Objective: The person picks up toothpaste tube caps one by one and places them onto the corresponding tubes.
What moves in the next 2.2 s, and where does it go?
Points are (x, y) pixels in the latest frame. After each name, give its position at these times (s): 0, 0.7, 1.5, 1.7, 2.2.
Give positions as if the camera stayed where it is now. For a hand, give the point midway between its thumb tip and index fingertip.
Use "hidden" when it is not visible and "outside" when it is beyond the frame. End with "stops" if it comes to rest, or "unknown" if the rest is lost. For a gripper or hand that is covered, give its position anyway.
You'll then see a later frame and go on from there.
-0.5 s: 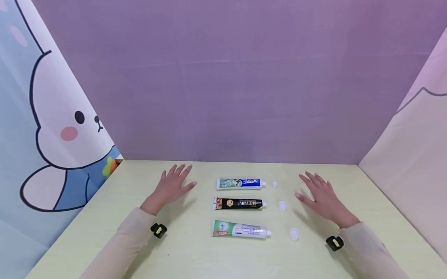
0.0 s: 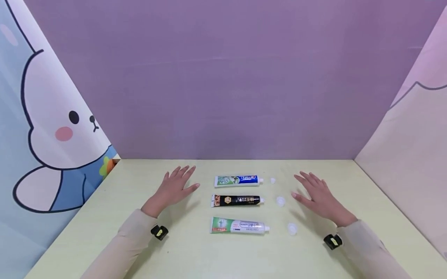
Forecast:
left hand: (195, 176) (203, 182) (213, 190) (216, 192) (221, 198)
right hand: (293, 187) (289, 192) (285, 195) (286, 197) (285, 202)

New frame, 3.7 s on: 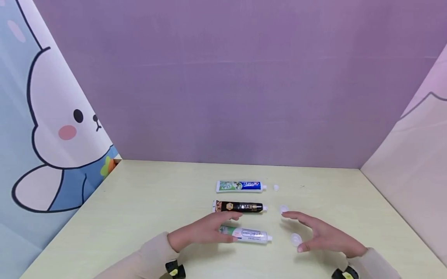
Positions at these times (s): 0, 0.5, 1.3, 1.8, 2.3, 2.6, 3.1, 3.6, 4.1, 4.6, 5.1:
white and green toothpaste tube: (242, 235) (242, 235) (242, 235) (242, 233) (242, 234) (241, 233) (242, 232) (240, 229) (240, 223) (236, 209) (234, 198)
white toothpaste cap: (296, 239) (296, 239) (296, 239) (296, 239) (294, 238) (294, 238) (293, 235) (293, 231) (288, 224) (283, 214) (279, 202)
left hand: (238, 228) (240, 229) (238, 232) (238, 236) (235, 237) (235, 237) (235, 237) (232, 234) (233, 227) (231, 215) (232, 203)
right hand: (291, 232) (292, 233) (293, 237) (292, 238) (292, 241) (292, 241) (292, 239) (293, 235) (288, 229) (282, 219) (277, 207)

